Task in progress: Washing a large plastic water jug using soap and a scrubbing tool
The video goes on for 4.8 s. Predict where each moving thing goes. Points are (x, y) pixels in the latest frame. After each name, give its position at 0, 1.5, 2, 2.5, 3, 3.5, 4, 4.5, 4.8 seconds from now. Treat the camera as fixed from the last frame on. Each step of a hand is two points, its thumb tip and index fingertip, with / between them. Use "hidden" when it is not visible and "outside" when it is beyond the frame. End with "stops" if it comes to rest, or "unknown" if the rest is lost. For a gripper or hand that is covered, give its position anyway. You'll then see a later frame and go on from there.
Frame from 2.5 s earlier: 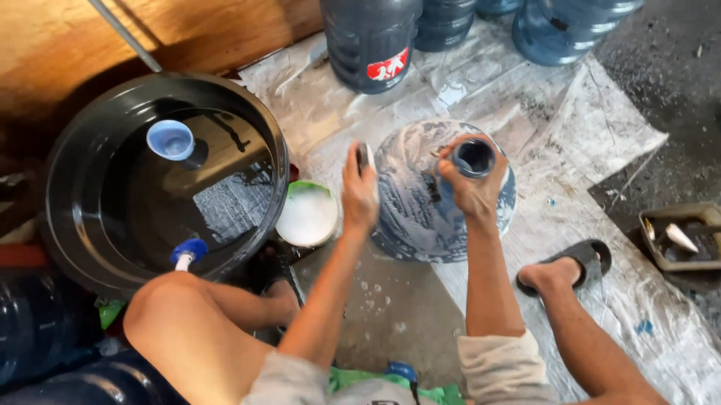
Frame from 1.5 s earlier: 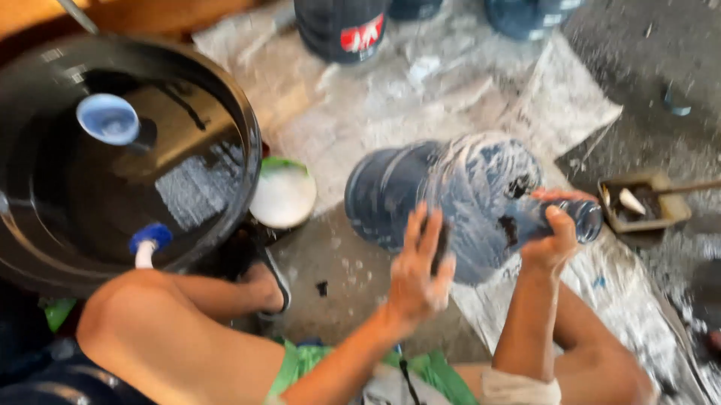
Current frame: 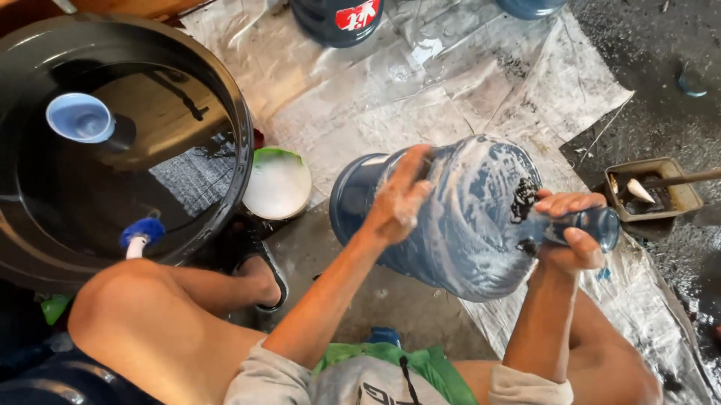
large blue plastic water jug: (451, 216) (441, 202) (434, 211) (423, 221) (417, 235) (422, 229) (424, 213) (426, 207) (430, 212)
small dark scrubbing pad: (421, 171) (377, 182) (397, 177) (414, 170) (423, 167) (411, 169) (415, 220) (441, 201) (443, 190)
left hand: (417, 178)/(416, 143) (383, 196)/(387, 164) (409, 174)/(399, 144) (412, 167)/(423, 147) (424, 160)/(432, 155) (426, 171)/(431, 140) (437, 212)/(429, 170) (459, 196)/(461, 146) (456, 205)/(462, 144)
right hand: (571, 234)/(577, 211) (559, 224)/(576, 215) (565, 227)/(565, 215) (549, 244)/(552, 224) (540, 262)/(543, 240) (552, 240)/(553, 217) (558, 222)/(557, 203) (549, 215)/(553, 196) (542, 218)/(546, 203)

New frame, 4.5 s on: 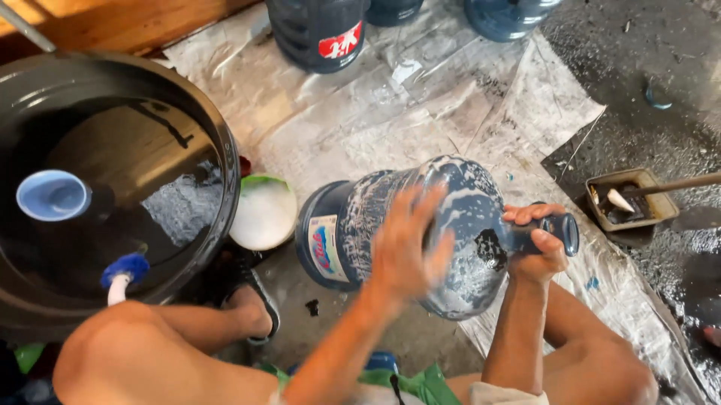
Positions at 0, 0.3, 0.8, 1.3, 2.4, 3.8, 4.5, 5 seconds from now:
large blue plastic water jug: (415, 234) (419, 241) (393, 212) (397, 206) (403, 204) (384, 221) (393, 228) (389, 222)
small dark scrubbing pad: (428, 234) (430, 222) (371, 221) (369, 203) (414, 252) (374, 158) (358, 203) (343, 209)
left hand: (446, 228)/(445, 179) (443, 237)/(445, 177) (392, 217)/(375, 176) (376, 220)/(361, 184) (435, 193)/(412, 161) (375, 166)/(360, 132) (357, 224)/(341, 198) (355, 247)/(349, 216)
right hand: (535, 238)/(537, 219) (528, 244)/(531, 228) (385, 182)/(405, 166) (388, 232)/(435, 176) (413, 268)/(424, 245) (392, 155)/(360, 151) (412, 250)/(389, 165) (379, 202)/(388, 176)

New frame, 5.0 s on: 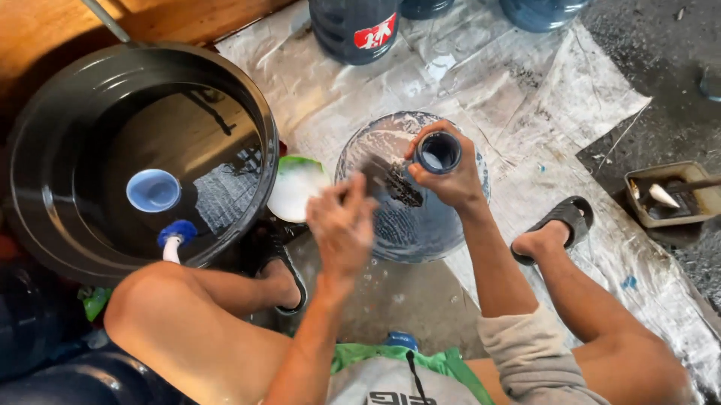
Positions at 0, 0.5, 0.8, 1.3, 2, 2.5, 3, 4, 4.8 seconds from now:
large blue plastic water jug: (412, 187) (437, 211) (460, 216) (464, 208) (464, 215) (470, 202) (462, 212) (451, 205) (448, 202)
small dark scrubbing pad: (371, 177) (379, 204) (402, 201) (460, 212) (400, 183) (300, 184) (318, 177) (441, 206) (446, 208)
left hand: (380, 213)/(376, 182) (383, 215)/(365, 183) (415, 217)/(398, 191) (467, 224)/(452, 186) (408, 190)/(401, 158) (308, 190)/(297, 179) (332, 181)/(327, 163) (447, 215)/(446, 175) (468, 213)/(453, 173)
right hand: (404, 168)/(413, 144) (511, 177)/(523, 162) (599, 195)/(601, 181) (618, 202)/(613, 206) (613, 209)/(611, 202) (621, 205)/(615, 201) (614, 215)/(616, 206) (594, 204)/(591, 205) (593, 205)/(587, 206)

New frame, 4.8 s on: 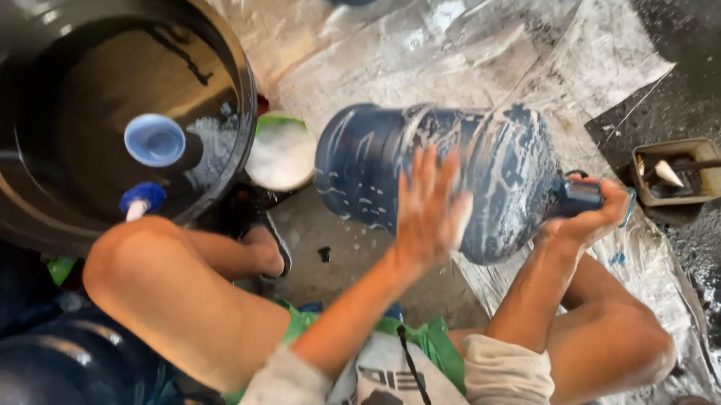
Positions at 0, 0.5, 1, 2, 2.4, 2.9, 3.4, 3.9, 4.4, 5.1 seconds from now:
large blue plastic water jug: (445, 178) (439, 199) (441, 198) (453, 189) (412, 213) (419, 199) (429, 182) (429, 176) (430, 169) (429, 181)
small dark scrubbing pad: (444, 189) (433, 175) (439, 147) (415, 180) (405, 234) (366, 198) (348, 164) (339, 183) (341, 199) (342, 184)
left hand: (468, 195)/(456, 150) (428, 173)/(427, 131) (432, 162)/(438, 119) (419, 196)/(415, 158) (416, 243)/(425, 213) (386, 201)/(385, 167) (357, 170)/(351, 131) (351, 180)/(330, 141) (360, 201)/(337, 165) (352, 182)/(337, 149)
right hand: (606, 190)/(598, 190) (601, 198)/(598, 193) (601, 205)/(596, 199) (609, 201)/(600, 196) (530, 190)/(539, 199) (401, 171)/(405, 155) (402, 142)/(402, 134) (378, 144)/(401, 126) (370, 152)/(388, 127) (373, 163)/(383, 138)

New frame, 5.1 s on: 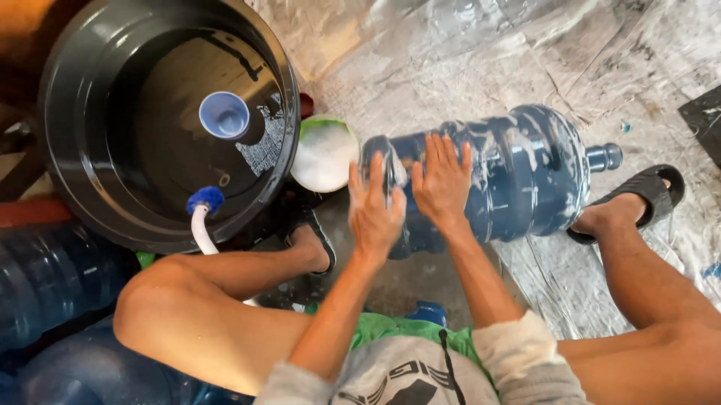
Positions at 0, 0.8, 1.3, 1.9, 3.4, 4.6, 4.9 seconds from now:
large blue plastic water jug: (478, 180) (483, 177) (484, 171) (479, 176) (482, 182) (484, 203) (483, 197)
small dark scrubbing pad: (383, 186) (399, 208) (395, 209) (361, 157) (387, 134) (393, 184) (371, 194)
left hand: (393, 183)/(378, 150) (412, 222)/(413, 179) (404, 216)/(398, 177) (379, 167)/(353, 138) (400, 158)/(394, 121) (403, 209)/(399, 166) (383, 209)/(366, 170)
right hand: (417, 161)/(428, 134) (426, 160)/(429, 142) (425, 145)/(427, 130) (426, 152)/(426, 137) (428, 165)/(427, 151) (430, 219)/(433, 202) (424, 206)/(433, 190)

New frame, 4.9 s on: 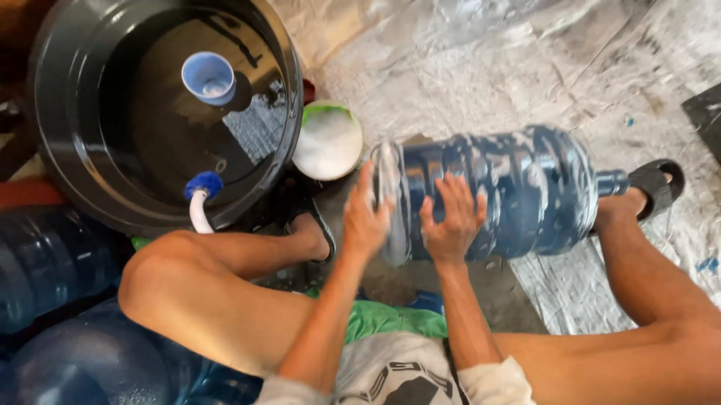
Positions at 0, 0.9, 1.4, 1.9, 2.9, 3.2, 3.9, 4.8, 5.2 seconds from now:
large blue plastic water jug: (487, 194) (479, 181) (494, 177) (510, 162) (512, 165) (500, 168) (513, 160) (501, 162) (502, 154)
small dark scrubbing pad: (374, 188) (381, 156) (394, 194) (434, 222) (406, 169) (454, 231) (414, 153) (400, 200) (424, 231)
left hand: (386, 203)/(369, 163) (391, 170)/(383, 132) (406, 210)/(390, 179) (433, 233)/(428, 199) (411, 178)/(401, 149) (461, 242)/(466, 208) (427, 178)/(427, 147) (411, 212)/(388, 186) (435, 241)/(405, 219)
right hand: (427, 201)/(437, 185) (420, 204)/(414, 179) (468, 237)/(524, 232) (504, 229)/(541, 221) (545, 236)/(543, 214) (526, 210)/(542, 213) (498, 207)/(545, 226) (488, 201)/(544, 219) (485, 196)/(541, 215)

